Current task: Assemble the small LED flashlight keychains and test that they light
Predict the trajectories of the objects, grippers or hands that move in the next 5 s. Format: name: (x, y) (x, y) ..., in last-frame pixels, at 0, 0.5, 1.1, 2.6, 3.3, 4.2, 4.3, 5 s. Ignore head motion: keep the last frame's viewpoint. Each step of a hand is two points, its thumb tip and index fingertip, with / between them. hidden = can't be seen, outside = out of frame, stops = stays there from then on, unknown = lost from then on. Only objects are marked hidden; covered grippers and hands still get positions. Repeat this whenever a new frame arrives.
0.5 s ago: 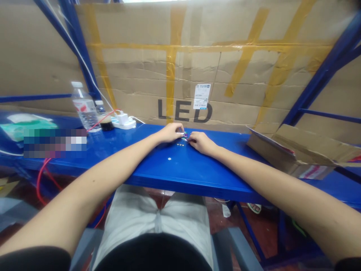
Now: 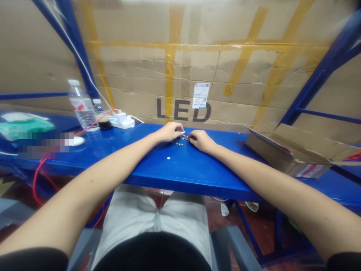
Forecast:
small silver LED flashlight keychain: hidden hidden (185, 137) (187, 135) (187, 136) (187, 127) (187, 127) (188, 130)
left hand: (182, 133)/(183, 133) (184, 133)/(186, 133) (185, 132)/(187, 133) (187, 132)/(187, 135) (183, 133)/(184, 134) (187, 129)/(187, 125) (187, 129)/(187, 124) (188, 131)/(189, 128)
right hand: (190, 139)/(188, 141) (191, 139)/(189, 142) (190, 137)/(189, 141) (191, 137)/(189, 139) (192, 137)/(190, 140) (188, 131)/(188, 131) (188, 130)/(188, 131) (186, 130)/(188, 137)

